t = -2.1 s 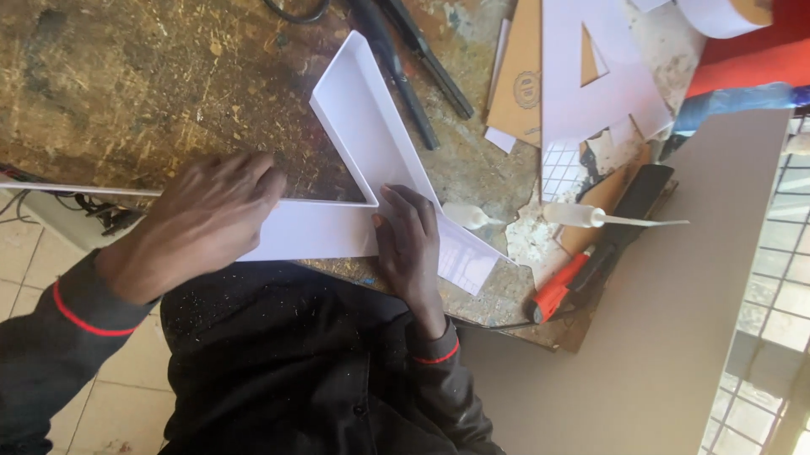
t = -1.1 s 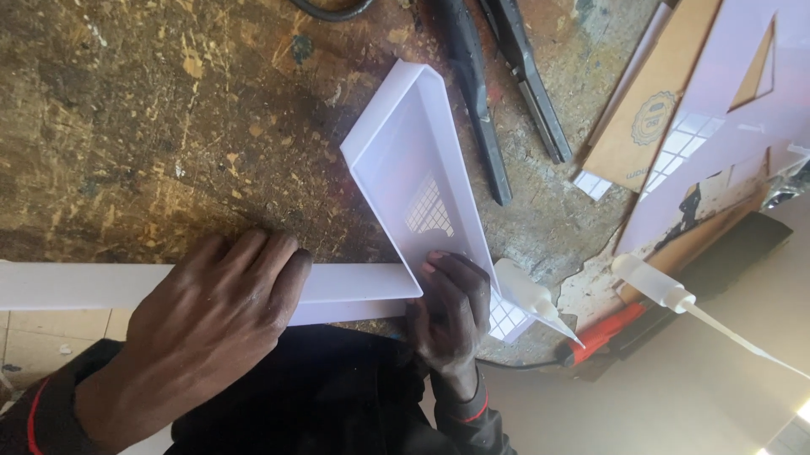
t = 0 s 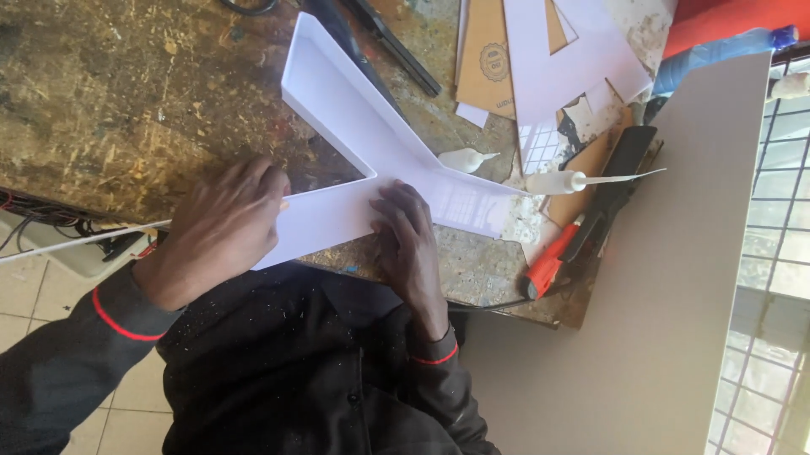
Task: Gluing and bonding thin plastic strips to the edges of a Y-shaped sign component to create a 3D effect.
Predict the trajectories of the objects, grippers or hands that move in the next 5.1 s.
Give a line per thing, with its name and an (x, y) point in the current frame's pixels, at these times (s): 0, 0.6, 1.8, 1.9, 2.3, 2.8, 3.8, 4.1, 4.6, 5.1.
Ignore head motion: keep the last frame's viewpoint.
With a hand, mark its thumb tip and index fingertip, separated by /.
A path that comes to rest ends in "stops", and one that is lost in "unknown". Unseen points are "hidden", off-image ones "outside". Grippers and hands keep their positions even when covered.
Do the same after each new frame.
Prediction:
white Y-shaped sign letter: (395, 174) (386, 167) (380, 156) (383, 157) (387, 163) (391, 169) (404, 179) (399, 168) (399, 167) (397, 175)
long thin white plastic strip: (152, 226) (137, 237) (138, 224) (137, 228) (138, 228) (131, 237) (120, 235) (121, 234) (126, 238) (124, 242)
small glue bottle with short nozzle: (463, 159) (463, 159) (463, 159) (463, 159) (463, 159) (463, 159) (463, 159) (463, 159) (461, 141) (479, 157)
left hand: (258, 203)/(270, 203) (232, 219)/(252, 207) (242, 203)/(250, 210) (250, 209)/(253, 210) (233, 214)/(254, 208) (243, 214)/(255, 200) (240, 206)/(245, 198) (261, 201)/(253, 198) (254, 206)/(254, 202) (251, 211)/(252, 196)
right hand: (374, 220)/(371, 201) (379, 210)/(371, 202) (368, 205)/(375, 198) (370, 206)/(374, 200) (370, 205)/(372, 198) (374, 215)/(373, 203) (498, 206)/(523, 181) (460, 161)/(479, 145) (454, 153)/(468, 127) (484, 162)/(503, 126)

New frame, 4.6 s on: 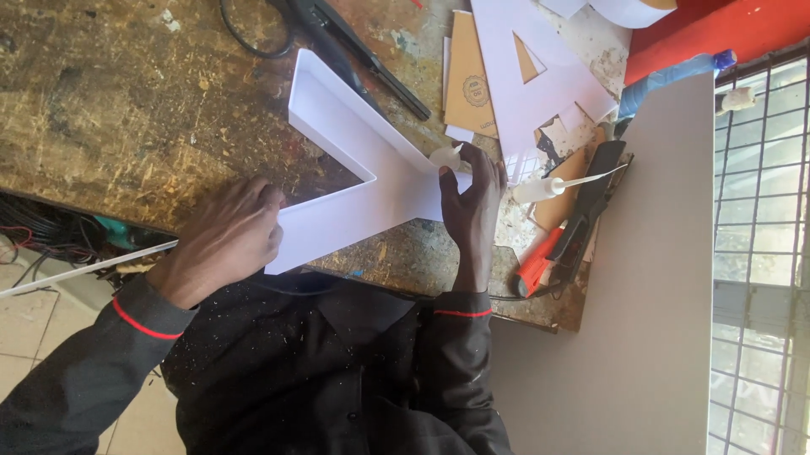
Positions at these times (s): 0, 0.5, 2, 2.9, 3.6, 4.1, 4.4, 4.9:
long thin white plastic strip: (158, 249) (156, 251) (149, 247) (147, 252) (150, 255) (148, 256) (145, 262) (145, 263)
small glue bottle with short nozzle: (449, 158) (463, 164) (347, 246) (373, 242) (378, 237) (391, 236) (368, 241) (333, 251)
right hand: (444, 170)/(455, 147) (469, 170)/(482, 140) (334, 248)/(343, 234) (359, 243)/(371, 232) (366, 241)/(379, 230) (377, 237)/(393, 228) (355, 243)/(369, 232) (318, 256)/(329, 244)

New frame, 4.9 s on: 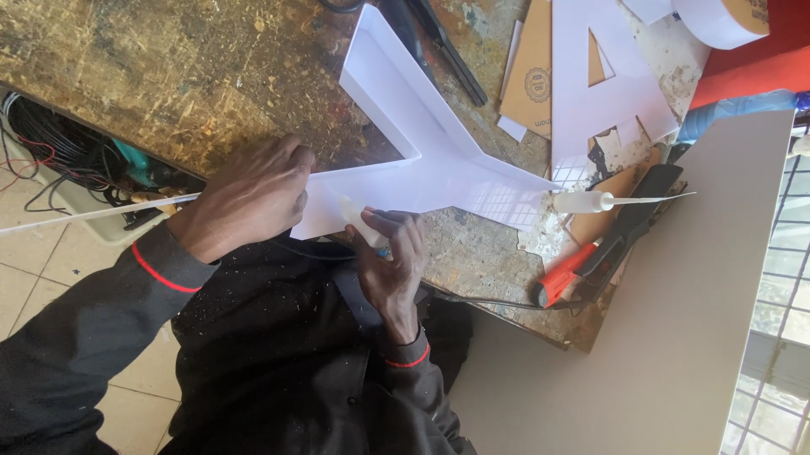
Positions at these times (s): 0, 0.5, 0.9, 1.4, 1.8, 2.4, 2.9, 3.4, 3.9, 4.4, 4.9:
white Y-shaped sign letter: (434, 168) (435, 167) (437, 165) (432, 169) (434, 171) (425, 197) (419, 192) (425, 164) (418, 149) (421, 151) (422, 157)
long thin white plastic strip: (171, 200) (172, 200) (174, 200) (174, 198) (176, 191) (174, 163) (165, 165) (179, 171) (189, 173) (192, 176) (190, 179)
small glue bottle with short nozzle: (364, 224) (364, 223) (459, 221) (504, 219) (530, 162) (538, 184) (534, 170) stops
left hand: (295, 187)/(300, 179) (297, 188)/(302, 172) (292, 184)/(297, 174) (291, 182)/(296, 172) (297, 180)/(297, 167) (291, 177)/(294, 168) (290, 180)/(293, 169) (289, 180)/(292, 181) (293, 184)/(309, 177) (306, 201)/(299, 195) (293, 192)/(300, 193)
right hand: (347, 226)/(362, 215) (348, 224)/(362, 213) (445, 221)/(471, 217) (492, 223)/(513, 204) (521, 162)/(541, 161) (526, 187)/(547, 170) (568, 199)/(559, 193) (430, 167)/(437, 159) (409, 163)/(419, 162) (410, 174)/(418, 184) (393, 193)/(409, 184)

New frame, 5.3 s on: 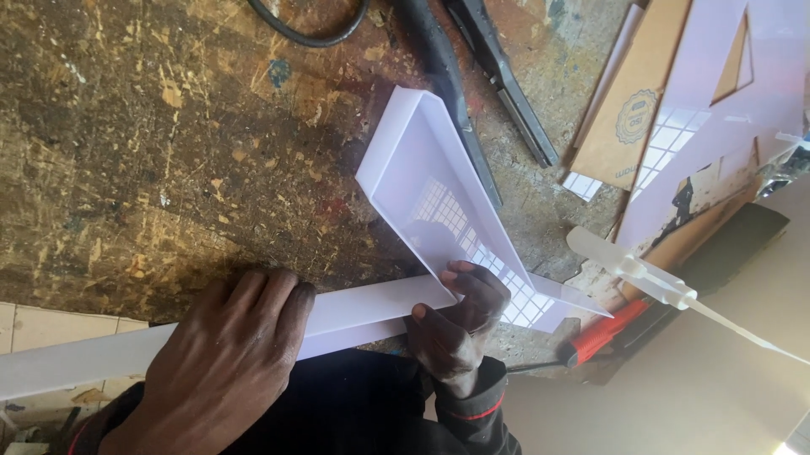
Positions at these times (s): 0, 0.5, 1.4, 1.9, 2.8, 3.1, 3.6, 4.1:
white Y-shaped sign letter: (456, 253) (457, 257) (459, 281) (470, 314) (434, 285) (466, 290) (439, 310) (417, 310)
long thin white plastic strip: (137, 353) (131, 356) (117, 346) (114, 379) (73, 341) (108, 320) (139, 327) (127, 327)
black corded hair straightener: (466, 73) (466, 73) (466, 73) (466, 73) outside (739, 95) outside (488, 418)
left hand: (279, 313)/(287, 315) (282, 307)/(294, 312) (294, 298)/(293, 277) (301, 328)/(306, 292) (298, 294)/(303, 273) (293, 283)/(305, 268) (322, 289)/(327, 275) (313, 296)/(326, 270)
right hand: (422, 295)/(420, 308) (421, 293)/(426, 304) (461, 361)/(459, 328) (495, 400)/(457, 346) outside (631, 231)/outside outside outside

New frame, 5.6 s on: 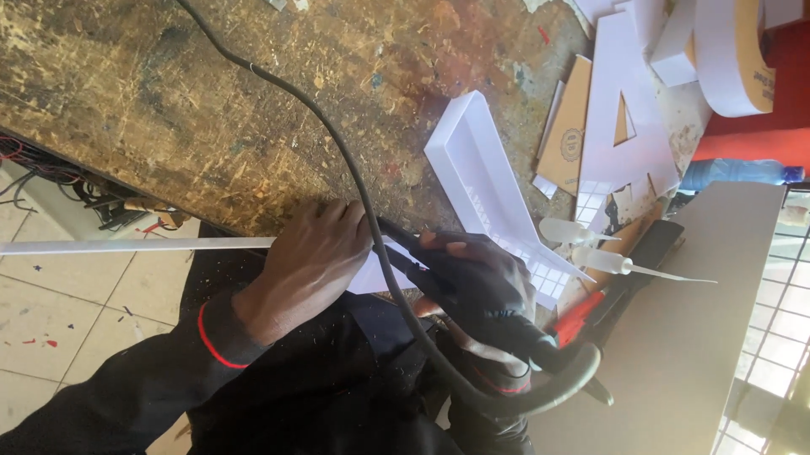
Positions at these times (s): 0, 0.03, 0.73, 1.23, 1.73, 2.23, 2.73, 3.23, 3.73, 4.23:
white Y-shaped sign letter: (494, 227) (493, 226) (498, 222) (496, 222) (495, 220) (494, 221) (492, 221) (496, 218) (499, 221) (497, 244)
black corded hair straightener: (462, 288) (461, 288) (470, 284) (467, 285) (466, 282) (467, 284) (463, 288) (463, 284) (452, 274) (465, 288)
left hand: (351, 236)/(350, 239) (353, 236)/(351, 238) (356, 241)/(355, 238) (360, 242)/(355, 235) (361, 228)/(359, 238) (361, 227)/(354, 247) (369, 237)/(373, 233) (368, 239)/(374, 233) (379, 253)/(379, 225) (359, 249)/(360, 234)
right hand: (403, 310)/(446, 249) (404, 309)/(447, 247) (409, 309)/(451, 246) (402, 308)/(444, 246) (413, 301)/(450, 245) (418, 291)/(452, 244) (418, 307)/(445, 247) (409, 296)/(435, 241) (399, 288)/(415, 252) (410, 298)/(431, 259)

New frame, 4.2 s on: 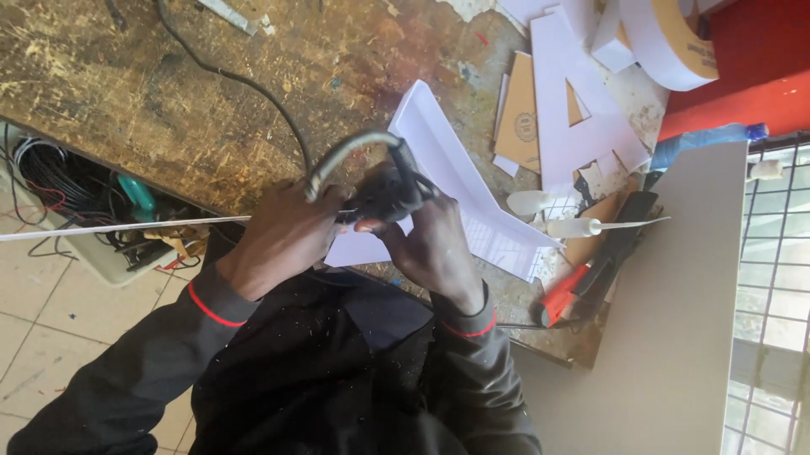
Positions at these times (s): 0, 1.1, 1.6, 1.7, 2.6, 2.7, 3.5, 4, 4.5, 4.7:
white Y-shaped sign letter: (456, 209) (470, 221) (471, 222) (470, 221) (450, 167) stops
long thin white plastic strip: (202, 221) (215, 183) (214, 182) (213, 183) (213, 180) (214, 182) (220, 183) stops
black corded hair straightener: (383, 193) (399, 169) (396, 168) (395, 166) (414, 191) (415, 196) (405, 182) (410, 192) (419, 201) (414, 197)
left hand: (331, 225)/(330, 212) (330, 196)/(340, 195) (327, 196)/(339, 196) (327, 196)/(339, 196) (331, 187)/(336, 186) (333, 190)/(337, 185) (336, 186)/(348, 151) (341, 185)/(350, 158) stops
right hand: (349, 221)/(365, 189) (364, 199)/(389, 170) (359, 198)/(385, 168) (362, 200)/(384, 168) (365, 209)/(377, 191) (364, 215)/(378, 183) (377, 192)/(388, 155) (371, 203)/(388, 161) (379, 220)/(394, 166) (380, 207)/(394, 166)

